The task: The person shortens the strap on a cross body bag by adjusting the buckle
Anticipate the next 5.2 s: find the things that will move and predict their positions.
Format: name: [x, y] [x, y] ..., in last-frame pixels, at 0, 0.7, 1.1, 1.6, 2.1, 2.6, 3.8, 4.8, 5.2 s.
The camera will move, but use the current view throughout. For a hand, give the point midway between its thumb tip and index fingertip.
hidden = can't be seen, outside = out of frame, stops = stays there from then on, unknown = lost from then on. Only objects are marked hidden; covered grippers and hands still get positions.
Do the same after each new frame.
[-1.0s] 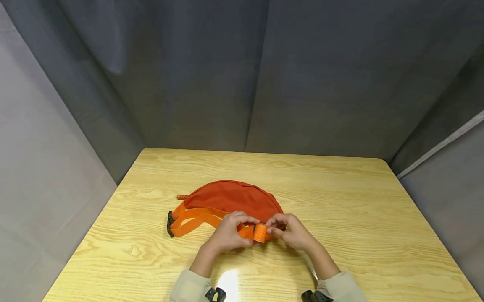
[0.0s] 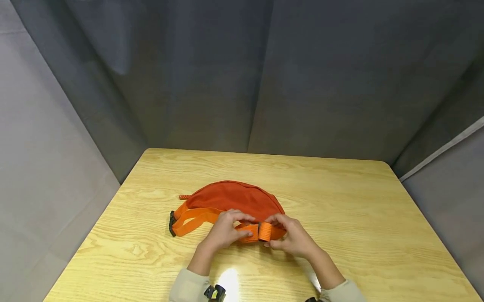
left hand: [261, 225] [257, 224] [256, 224] [260, 224] [249, 224] [268, 230] [273, 231] [255, 227] [251, 227]

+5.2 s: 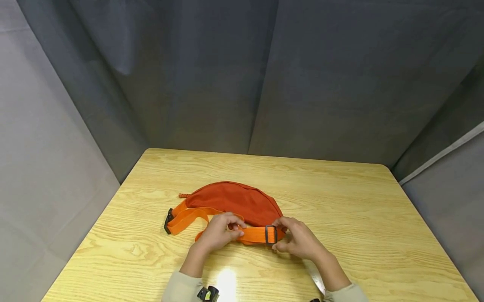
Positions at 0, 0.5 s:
left hand: [252, 229] [242, 224]

